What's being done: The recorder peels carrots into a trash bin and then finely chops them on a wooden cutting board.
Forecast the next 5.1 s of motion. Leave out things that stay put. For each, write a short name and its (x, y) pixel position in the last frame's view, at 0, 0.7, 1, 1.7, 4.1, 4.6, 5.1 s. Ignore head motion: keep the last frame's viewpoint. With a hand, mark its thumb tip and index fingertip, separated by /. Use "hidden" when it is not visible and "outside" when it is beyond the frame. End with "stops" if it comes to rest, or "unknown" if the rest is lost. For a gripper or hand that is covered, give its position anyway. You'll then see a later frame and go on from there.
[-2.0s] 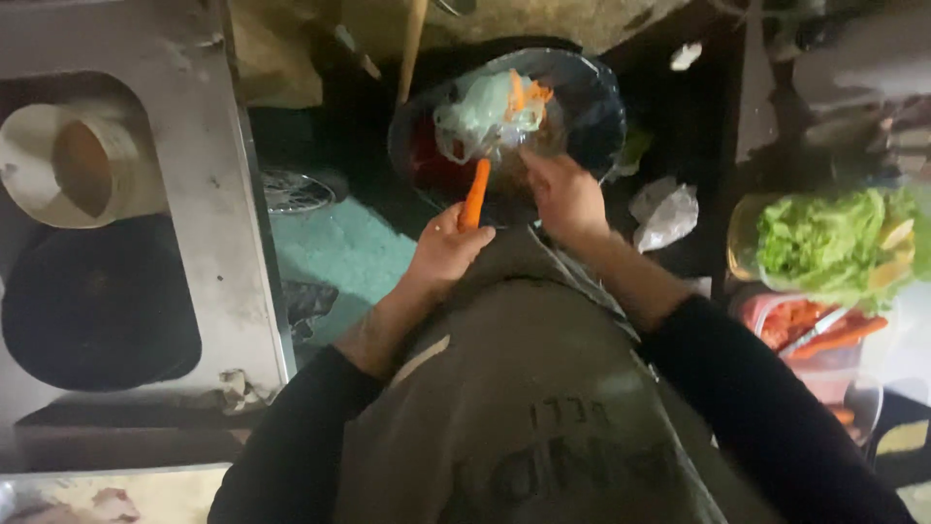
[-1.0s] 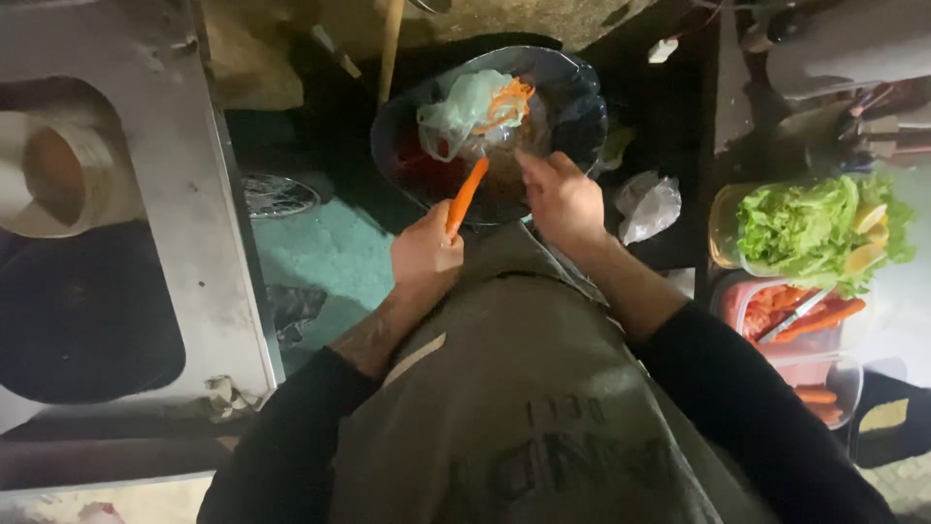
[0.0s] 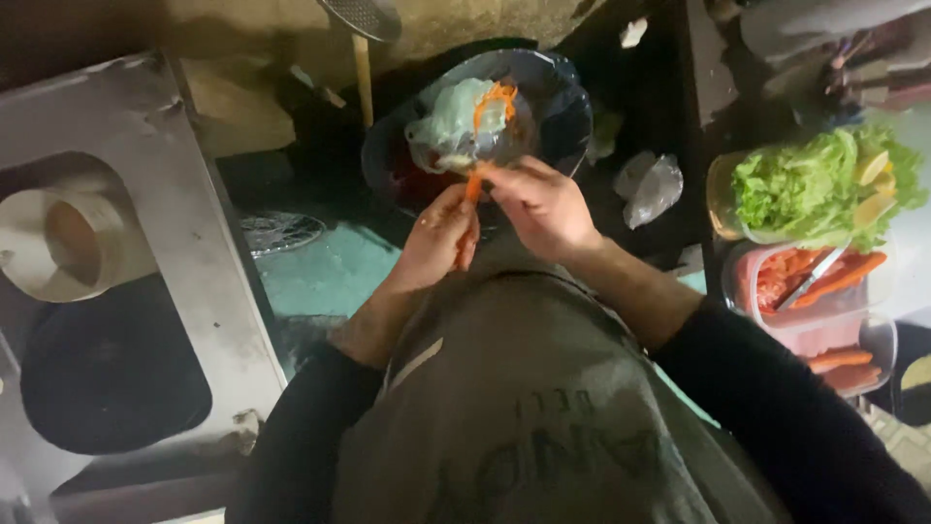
shorter orange carrot: (468, 218) (453, 216) (459, 197) (463, 213) hidden hidden (449, 187)
metal peeler with green handle: (468, 166) (489, 162) (512, 151) (506, 162) (490, 177) (490, 178) (472, 171)
left hand: (466, 202)/(478, 210) (451, 196)/(464, 198) (445, 196)/(440, 185) (469, 210)/(476, 202) unknown
right hand: (499, 192)/(483, 167) (508, 185)/(505, 163) (507, 185)/(495, 173) (517, 184)/(510, 156) (489, 215)/(474, 179) (492, 203)/(476, 172) (495, 201)/(474, 176)

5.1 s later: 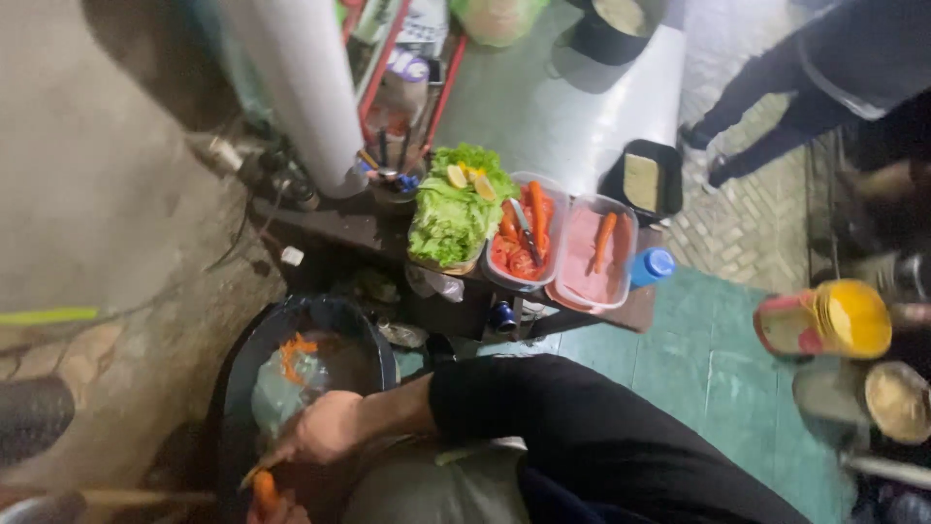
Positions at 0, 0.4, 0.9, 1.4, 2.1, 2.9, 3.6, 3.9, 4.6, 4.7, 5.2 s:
shorter orange carrot: (265, 495) (289, 491) (291, 498) (284, 502) (281, 500) (385, 387) (419, 346) (404, 358) (236, 476) (236, 495) (360, 391)
metal peeler with green handle: (262, 469) (272, 448) (260, 505) (241, 469) (301, 413) (518, 246) (531, 265) stops
small dark-handled knife: (525, 233) (525, 233) (525, 233) (525, 233) (525, 233) (525, 233) (534, 221) (441, 280) (212, 467) (225, 477) (347, 375)
left hand: (254, 495)/(249, 489) (288, 496)/(262, 472) (292, 502)/(270, 482) (286, 516)/(256, 491) (299, 509)/(262, 489) (390, 363)/(382, 352) (432, 340)/(421, 326) (415, 357)/(404, 337) (232, 481)/(214, 474) (237, 498)/(217, 496) (336, 396)/(346, 380)
right hand: (304, 459)/(272, 465) (306, 441)/(265, 451) (290, 486)/(244, 502) (278, 467)/(236, 479) (325, 423)/(295, 418) (529, 249)/(532, 245) (545, 234)/(548, 232) (464, 315)/(465, 296) (238, 477)/(268, 456) (232, 485)/(253, 458) (362, 401)/(359, 369)

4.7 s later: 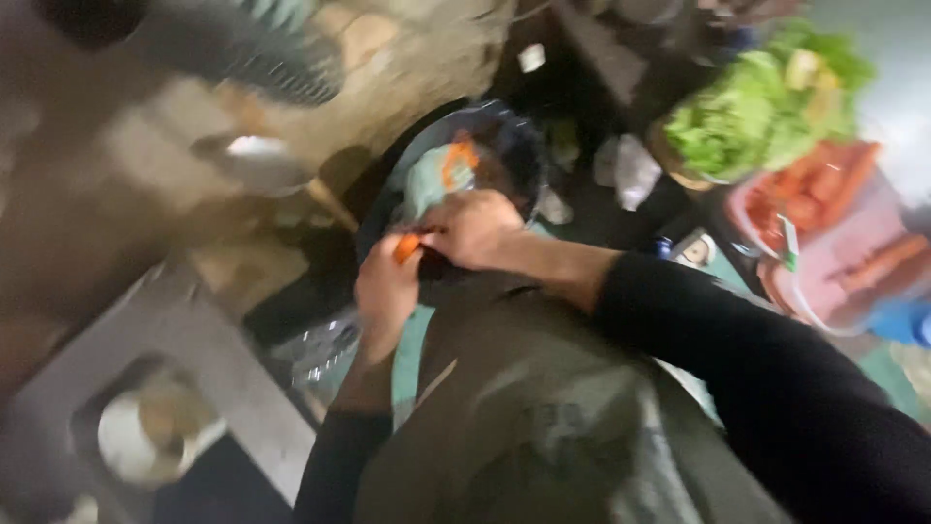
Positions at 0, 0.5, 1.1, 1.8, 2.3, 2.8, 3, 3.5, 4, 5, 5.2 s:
shorter orange carrot: (407, 247) (552, 237) (812, 175) stops
long tapered orange carrot: (882, 265) (882, 265) (882, 265) (927, 236) (820, 231) (598, 222) (542, 217) (453, 235) (397, 274) stops
metal peeler with green handle: (787, 237) (787, 237) (787, 237) (787, 237) (787, 237) (782, 210) (793, 202) (453, 274) (430, 222) (397, 259) (428, 219)
small dark-handled knife: (419, 230) (560, 215) (858, 194) hidden hidden (806, 224) stops
left hand: (417, 252)/(402, 240) (534, 226)/(544, 218) (728, 247)/(717, 225) (752, 252)/(749, 228) (821, 277)/(875, 205) (618, 262)/(612, 247) (564, 258)/(560, 246) (466, 286)/(459, 248) (414, 315)/(395, 271) (400, 317)/(388, 287) (403, 316)/(390, 285)
right hand: (426, 241)/(443, 230) (567, 249)/(572, 217) (838, 220)/(846, 212) (905, 254)/outside (885, 271)/(881, 255) (780, 233)/(790, 210) (792, 227)/(793, 212) (488, 284)/(463, 267) (445, 242)/(434, 231) (415, 264)/(400, 257) (435, 230)/(427, 220)

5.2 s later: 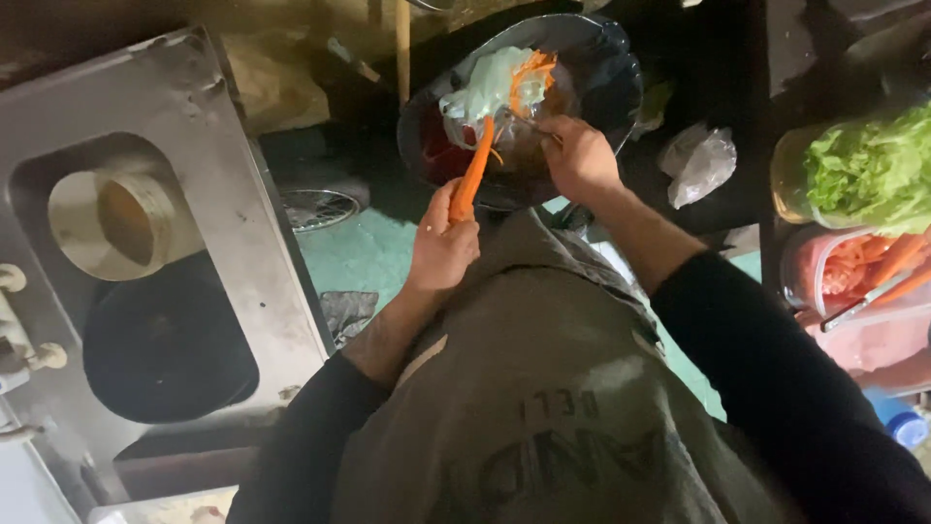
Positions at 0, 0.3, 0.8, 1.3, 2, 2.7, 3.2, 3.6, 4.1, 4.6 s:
long tapered orange carrot: (471, 176) (473, 172) (468, 174) (493, 172) (480, 174) (472, 161) (451, 142) (455, 150) (486, 174) (496, 176)
metal peeler with green handle: (535, 130) (451, 196) (481, 159) (521, 102) (520, 137) (531, 115) (447, 170) (450, 171) (480, 174) (522, 142)
left hand: (472, 224)/(468, 184) (460, 217)/(461, 214) (472, 219)/(469, 194) (479, 219)/(476, 177) (460, 218)/(491, 169) (479, 215)/(483, 165) (455, 210)/(454, 209) (457, 211)/(452, 208) (489, 221)/(486, 206) (484, 215)/(480, 188)
right hand: (541, 147)/(536, 130) (490, 210)/(472, 192) (508, 185)/(494, 167) (520, 116)/(520, 112) (525, 154)/(522, 144) (533, 143)/(533, 131) (486, 183)/(466, 162) (484, 187)/(465, 166) (509, 183)/(501, 167) (529, 171)/(521, 154)

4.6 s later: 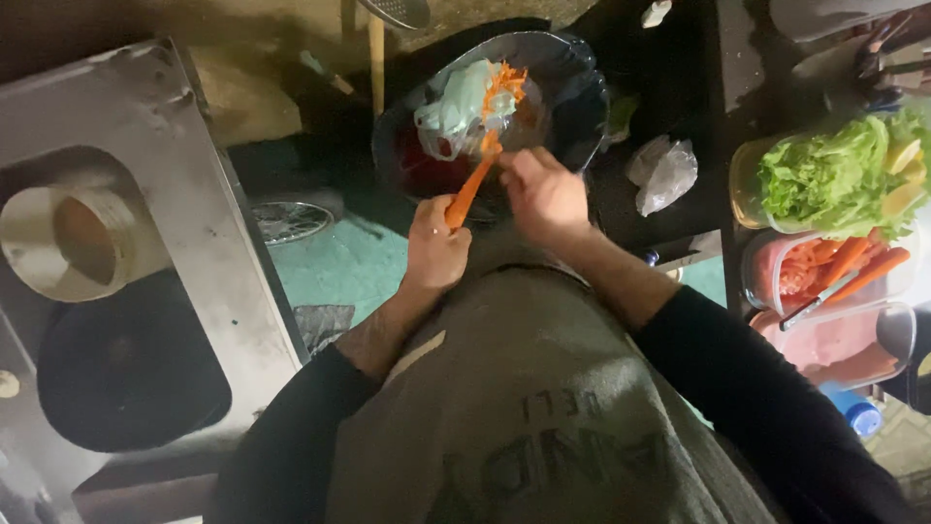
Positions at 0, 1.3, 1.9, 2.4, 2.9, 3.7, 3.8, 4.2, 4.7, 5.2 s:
long tapered orange carrot: (470, 189) (485, 193) (482, 212) (485, 209) (480, 208) (483, 218) (481, 214) (481, 216) (479, 204) (485, 231)
metal peeler with green handle: (495, 156) (546, 115) (500, 155) (503, 158) (500, 156) (483, 194) (519, 168) (505, 164) (484, 190) (500, 165)
left hand: (459, 228)/(455, 201) (470, 217)/(470, 191) (494, 201)/(496, 170) (503, 209)/(506, 190) (505, 206)/(502, 180) (493, 216)/(494, 204) (491, 215)/(491, 208) (494, 222)/(492, 203) (492, 223)/(481, 187) (494, 221)/(493, 199)
right hand: (503, 184)/(494, 167) (530, 162)/(533, 138) (530, 193)/(517, 151) (537, 196)/(517, 160) (536, 195)/(515, 156) (530, 210)/(503, 176) (536, 196)/(515, 162) (522, 201)/(505, 171) (519, 209)/(496, 175) (506, 187)/(498, 158)

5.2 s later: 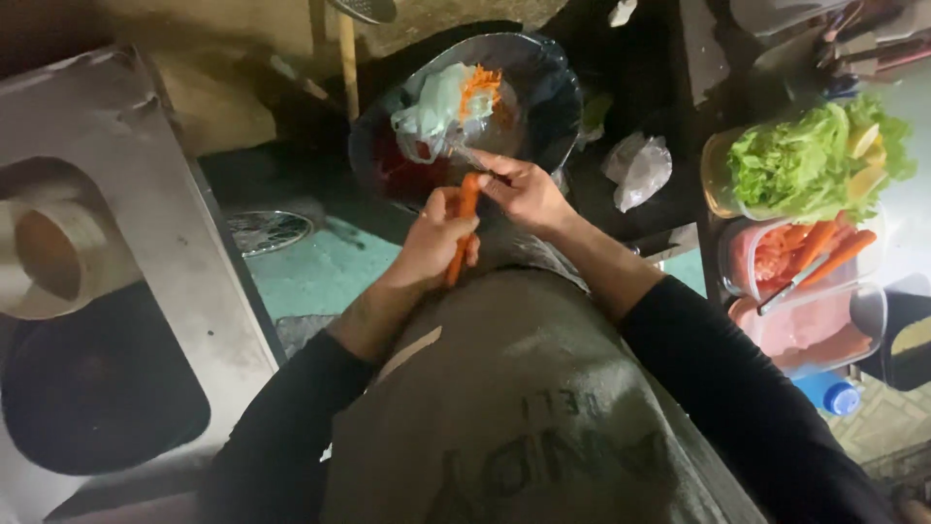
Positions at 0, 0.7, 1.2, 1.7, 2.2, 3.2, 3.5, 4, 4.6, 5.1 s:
long tapered orange carrot: (463, 227) (457, 227) (465, 192) (467, 199) (464, 213) (474, 191) (470, 202) (470, 195) (478, 218) (515, 206)
metal peeler with green handle: (474, 160) (497, 158) (468, 176) (506, 163) (496, 139) (490, 154) (483, 163) (500, 161) (504, 160) (581, 214)
left hand: (471, 216)/(469, 195) (470, 216)/(473, 188) (471, 220)/(473, 208) (474, 231)/(472, 213) (480, 203)/(478, 187) (479, 214)/(482, 196) (477, 206)/(473, 188) (485, 214)/(477, 216) (492, 240)/(481, 238) (544, 214)/(528, 207)
right hand: (481, 181)/(472, 153) (509, 202)/(487, 162) (504, 199)/(480, 165) (517, 183)/(505, 157) (490, 175)/(483, 143) (519, 195)/(502, 160) (512, 192)/(498, 166) (518, 196)/(499, 161) (527, 191)/(514, 155) (598, 235)/(606, 207)

